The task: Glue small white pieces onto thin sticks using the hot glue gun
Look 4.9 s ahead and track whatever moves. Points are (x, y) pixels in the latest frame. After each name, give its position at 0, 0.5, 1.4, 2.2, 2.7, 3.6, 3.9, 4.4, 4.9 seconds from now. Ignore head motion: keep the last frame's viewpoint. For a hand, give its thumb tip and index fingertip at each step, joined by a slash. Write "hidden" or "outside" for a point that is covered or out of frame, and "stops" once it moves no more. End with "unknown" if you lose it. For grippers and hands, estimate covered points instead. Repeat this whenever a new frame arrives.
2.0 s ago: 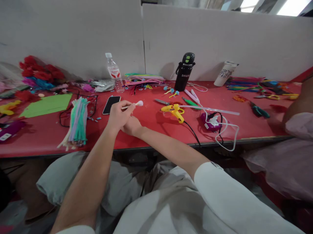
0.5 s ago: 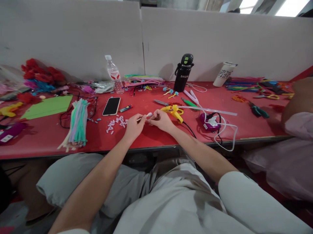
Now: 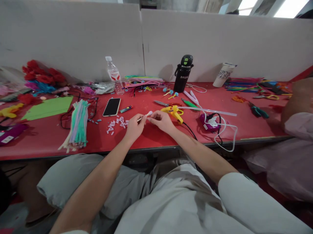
right hand: (149, 119)/(153, 119) (149, 118)/(150, 121) (151, 114)/(153, 116) (151, 116)/(153, 117) (151, 115)/(154, 117) (151, 117)/(151, 116) (152, 117)/(151, 116) (154, 116)/(152, 116) (151, 118)/(152, 117)

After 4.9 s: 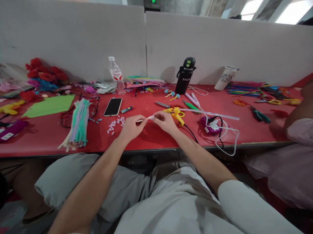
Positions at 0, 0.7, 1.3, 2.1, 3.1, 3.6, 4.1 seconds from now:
yellow hot glue gun: (176, 112) (176, 112) (172, 113) (165, 116) stops
right hand: (152, 119)/(153, 118) (159, 118)/(157, 119) (171, 120)/(176, 117) (163, 122)/(166, 126) (163, 122)/(169, 125) stops

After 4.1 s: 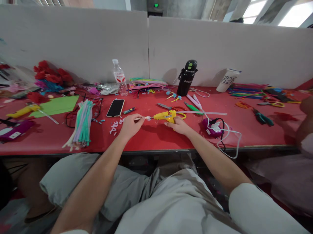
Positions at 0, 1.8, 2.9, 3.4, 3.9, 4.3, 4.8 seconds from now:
thin stick with pale pink fuzzy head: (144, 118) (136, 106) (145, 112) (144, 111) (143, 113) stops
yellow hot glue gun: (167, 116) (176, 113) stops
left hand: (145, 118)/(145, 121) (135, 109)/(136, 113) (144, 115)/(145, 120) (143, 115)/(144, 121) (142, 116)/(142, 120) (144, 117)/(144, 121) (144, 118)/(144, 122)

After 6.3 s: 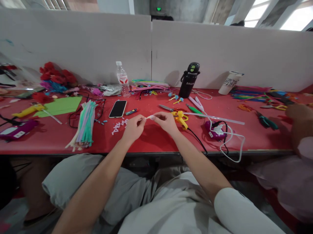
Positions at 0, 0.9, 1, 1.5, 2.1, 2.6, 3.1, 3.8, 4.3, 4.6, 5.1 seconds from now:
thin stick with pale pink fuzzy head: (148, 117) (146, 118) (147, 118) (146, 119) (146, 119) (146, 119) (146, 119) (146, 119) (143, 115) (133, 108) (133, 110)
yellow hot glue gun: (179, 116) (179, 116) (179, 116) (167, 114) (167, 116) (166, 116) (166, 117) (166, 117) (167, 117) (172, 116) (174, 115)
left hand: (146, 119)/(146, 123) (144, 119)/(144, 124) (144, 120)/(145, 123) (144, 120)/(145, 121) (143, 120)/(144, 121) (143, 119)/(144, 120) (143, 119)/(144, 120) (143, 119)/(144, 121) (140, 116)/(140, 118) (129, 110)/(130, 111) (130, 111)/(130, 112)
right hand: (152, 118)/(152, 118) (171, 128)/(180, 135) (178, 127)/(185, 130) (167, 123)/(166, 120) (165, 124)/(167, 128) (165, 124)/(169, 128) (165, 125)/(169, 127) (166, 126)/(166, 126) (166, 126)/(167, 125) (169, 122)/(173, 120) (160, 135)/(160, 133)

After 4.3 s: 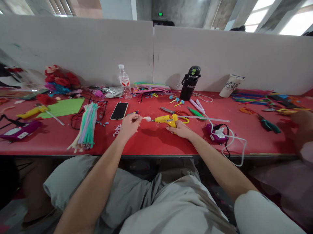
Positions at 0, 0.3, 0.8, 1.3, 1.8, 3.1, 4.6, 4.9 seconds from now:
thin stick with pale pink fuzzy head: (144, 118) (134, 110) (135, 112) (134, 113) (143, 114) (145, 119) stops
yellow hot glue gun: (168, 120) (173, 119) stops
small pinkish-white pipe cleaner piece: hidden hidden hidden hidden (148, 126) (155, 119) (153, 125) hidden
left hand: (142, 118)/(142, 120) (131, 112)/(132, 113) (132, 114)/(132, 114) (131, 114)/(131, 115) (140, 116)/(142, 117) (143, 119)/(143, 120) (144, 121)/(145, 124) (143, 120)/(144, 121)
right hand: (167, 128)/(168, 127) (170, 125)/(174, 123) (161, 137)/(161, 135) (133, 131)/(133, 130) (150, 127)/(148, 128) (157, 121)/(157, 122) (155, 126)/(151, 126) (157, 122)/(155, 122)

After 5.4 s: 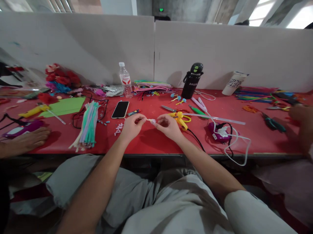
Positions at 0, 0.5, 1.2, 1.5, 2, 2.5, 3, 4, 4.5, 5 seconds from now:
left hand: (146, 119)/(146, 121) (146, 119)/(147, 121) (147, 120)/(147, 121) (147, 119)/(147, 121) (148, 120)/(149, 121) (149, 121)/(150, 122) (149, 121)/(150, 122) (149, 117)/(149, 119) (152, 118)/(148, 113) (153, 117)/(150, 112)
right hand: (155, 124)/(157, 121) (157, 122)/(156, 124) (157, 121)/(156, 123) (155, 122)/(157, 125) (157, 121)/(157, 122) (156, 122)/(157, 123) (158, 122)/(158, 122) (163, 126)/(165, 128) (179, 123)/(184, 122) (172, 120)/(172, 120)

